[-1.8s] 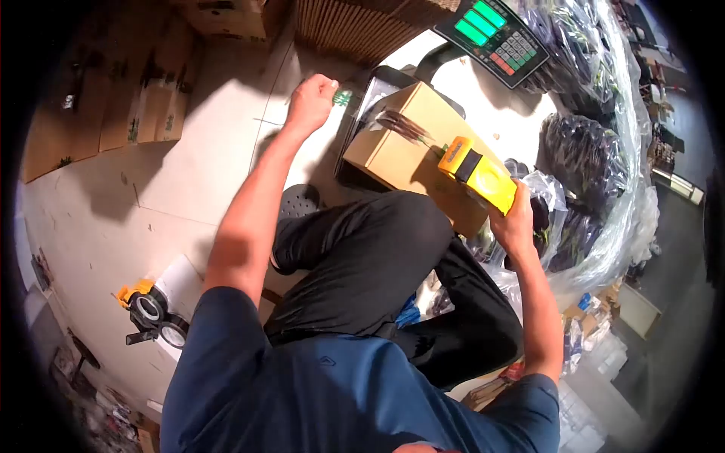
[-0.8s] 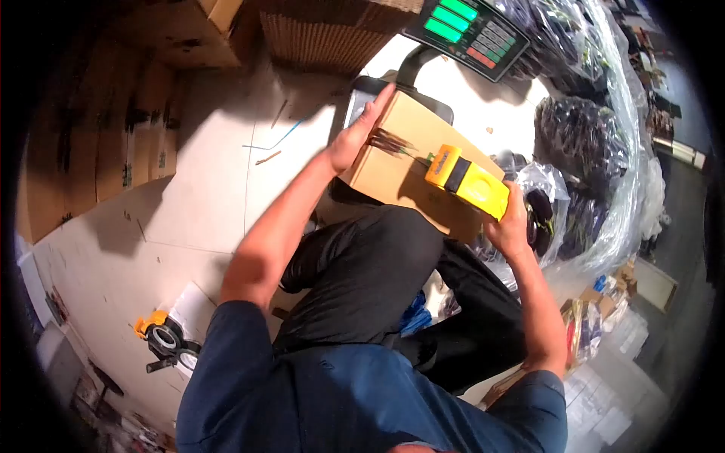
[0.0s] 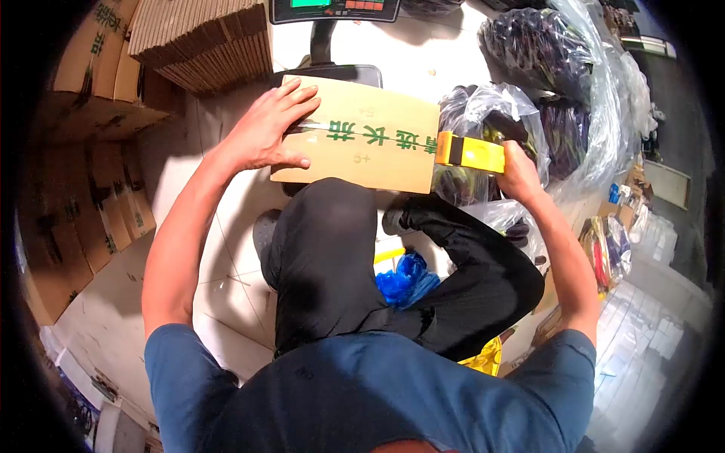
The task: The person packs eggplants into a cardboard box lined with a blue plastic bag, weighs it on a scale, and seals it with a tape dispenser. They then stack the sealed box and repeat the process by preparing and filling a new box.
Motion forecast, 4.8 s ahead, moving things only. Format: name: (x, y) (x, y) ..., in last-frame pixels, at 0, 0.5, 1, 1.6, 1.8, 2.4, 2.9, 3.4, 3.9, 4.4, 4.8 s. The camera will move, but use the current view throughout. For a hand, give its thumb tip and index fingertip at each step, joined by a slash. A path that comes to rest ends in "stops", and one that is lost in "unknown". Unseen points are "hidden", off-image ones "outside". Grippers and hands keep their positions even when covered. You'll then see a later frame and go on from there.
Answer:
cardboard box with green print: (356, 136) (358, 136) (357, 141) (357, 144) (350, 143) (354, 146) (328, 139) (274, 165) (395, 150) stops
yellow tape dispenser: (470, 153) (446, 151) (412, 159) (398, 156) (392, 155) (417, 150) (452, 115) (385, 89) (434, 166) (417, 161) (409, 225)
left hand: (310, 164)/(315, 97) (427, 173)/(436, 125) (418, 183)/(436, 142) (277, 105)/(257, 81) (270, 106)/(259, 86) (269, 99)/(265, 86) (249, 106)/(270, 111) (197, 174)/(216, 172) (347, 102)/(325, 61) (337, 82)/(325, 67) (349, 87)/(327, 66)
right hand: (501, 166)/(503, 147) (459, 160)/(457, 139) (415, 165)/(415, 140) (414, 156)/(412, 143) (407, 156)/(404, 141) (396, 158)/(394, 151) (446, 122)/(441, 112) (382, 102)/(373, 91) (443, 181)/(438, 160) (428, 167)/(419, 142) (412, 229)/(405, 194)

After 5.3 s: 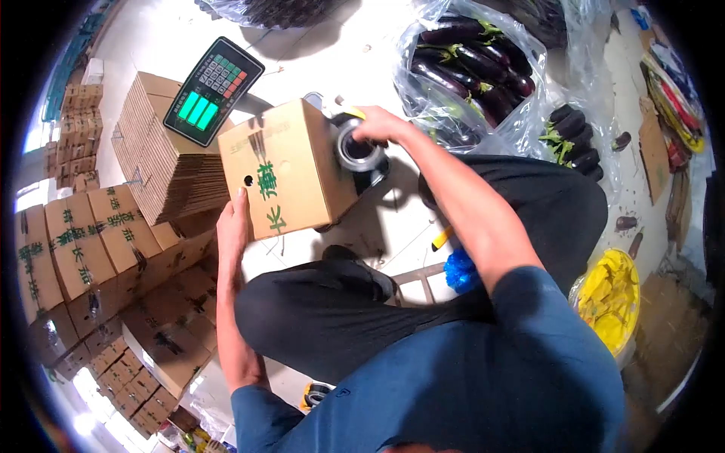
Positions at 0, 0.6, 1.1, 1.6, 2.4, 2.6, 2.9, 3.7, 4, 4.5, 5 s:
cardboard box with green print: (285, 166) (285, 174) (271, 151) (261, 175) (266, 177) (266, 176) (264, 178) (264, 171) (288, 149) (270, 177) (240, 241)
yellow tape dispenser: (356, 138) (366, 185) (366, 187) (317, 147) (332, 217) (336, 220) (365, 184) (413, 242) hidden hidden hidden
left hand: (242, 190)/(247, 199) (255, 228)/(259, 241) (232, 127)/(221, 121) (216, 195)/(230, 190) (228, 213)/(245, 200) (230, 211)/(245, 198) (230, 207)/(246, 196) (231, 194)/(236, 198) (226, 206)/(221, 205) (220, 239)/(198, 239) (203, 293)/(205, 285)
right hand: (357, 138)/(348, 122) (371, 185)/(372, 155) (379, 190)/(361, 162) (332, 143)/(323, 137) (340, 221)/(351, 189) (351, 222)/(350, 187) (371, 179)/(354, 173) (371, 166)/(372, 165) (332, 137)/(334, 135) (320, 149)/(324, 163) (256, 191)/(275, 188)

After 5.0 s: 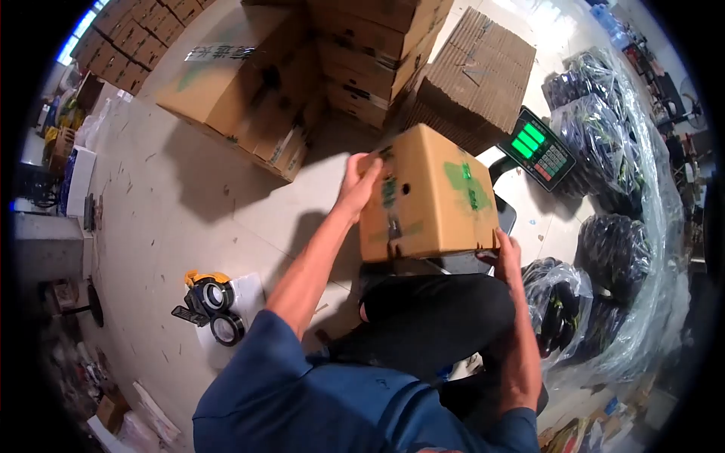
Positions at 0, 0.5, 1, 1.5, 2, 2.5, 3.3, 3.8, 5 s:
cardboard box with green print: (426, 195) (137, 106) (182, 55) (181, 64) (181, 64) (179, 69) (196, 48) (248, 60) (172, 50)
short stack of sealed cardboard boxes: (244, 96) (244, 96) (244, 96) (244, 96) (270, 117) (268, 120) (264, 111) (290, 143) (237, 120)
left hand: (377, 161)/(371, 155) (113, 145)/(134, 117) (125, 106)/(143, 80) (143, 108)/(167, 85) (215, 143)/(222, 139) (255, 183)/(256, 183) (242, 172)/(240, 169) (320, 186)/(312, 198) (299, 133)/(303, 129)

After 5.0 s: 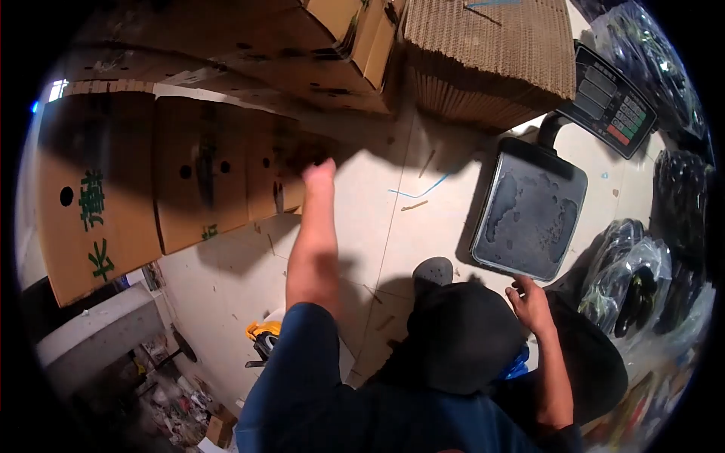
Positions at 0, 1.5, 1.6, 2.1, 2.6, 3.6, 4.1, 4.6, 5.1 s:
cardboard box with green print: (100, 190) (109, 185) (114, 187) (150, 170) (153, 217) (156, 232) (158, 216) (109, 211) (99, 176)
short stack of sealed cardboard boxes: (227, 168) (216, 168) (217, 169) (218, 166) (236, 178) (231, 189) (233, 183) (208, 175) (198, 161)
left hand: (298, 150)/(301, 143) (240, 215)/(247, 206) (236, 223)/(243, 216) (190, 238)/(199, 228) (196, 215)/(205, 206) (199, 218)/(210, 210) (202, 217)/(213, 208) (237, 212)/(255, 199) (229, 182)/(238, 175)
right hand: (510, 291)/(516, 277) (494, 281)/(490, 262) (472, 292)/(467, 272) (324, 204)/(331, 201) (251, 145)/(244, 131) (236, 152)/(237, 148) (242, 149)/(242, 145) (383, 255)/(383, 235) (488, 319)/(497, 302)

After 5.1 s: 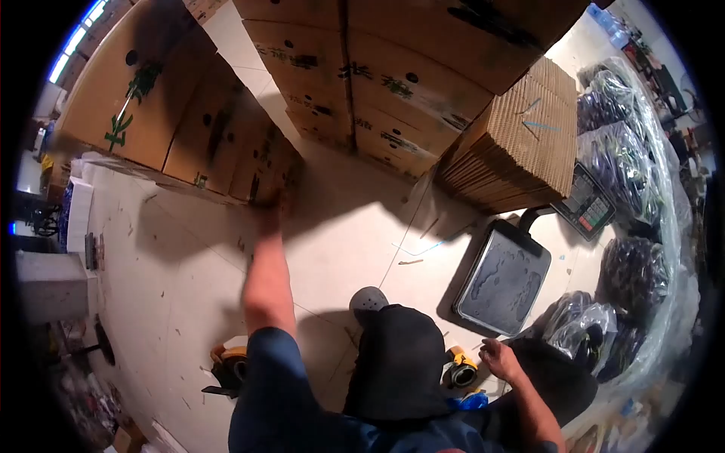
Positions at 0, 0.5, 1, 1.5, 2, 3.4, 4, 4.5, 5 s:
cardboard box with green print: (134, 91) (123, 89) (132, 72) stops
short stack of sealed cardboard boxes: (232, 147) (217, 136) stops
left hand: (250, 185)/(254, 182) (257, 170)/(244, 162) (345, 244)/(346, 240) unknown
right hand: (482, 355)/(486, 343) (481, 352)/(484, 343) (476, 354)/(481, 337) (474, 382)/(479, 358) (479, 397)/(485, 374) (481, 395)/(488, 373) (495, 425)/(505, 404) (502, 406)/(511, 387) (519, 382)/(529, 373)

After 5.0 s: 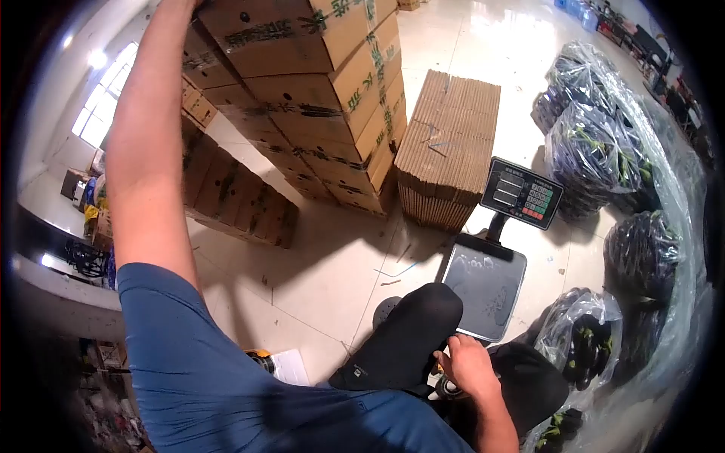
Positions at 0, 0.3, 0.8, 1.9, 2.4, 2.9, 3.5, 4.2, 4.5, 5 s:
flattened cardboard box: hidden hidden hidden (450, 134) (388, 186) (356, 254) (479, 305) (490, 284) (493, 298) (493, 300)
left hand: outside outside outside (396, 177)/(396, 151) (379, 272)/(371, 253) (337, 335)/(333, 328) (401, 276)/(411, 268) (441, 247)/(419, 223) (439, 264)/(416, 234) (451, 273)/(420, 241)
right hand: (438, 356)/(451, 349) (437, 354)/(449, 346) (435, 363)/(449, 355) (441, 375)/(451, 368) (441, 375)/(453, 368) (458, 371)/(468, 355) (548, 330)/(555, 315) (560, 313)/(564, 312) (568, 316)/(571, 316) (568, 318)/(573, 318)

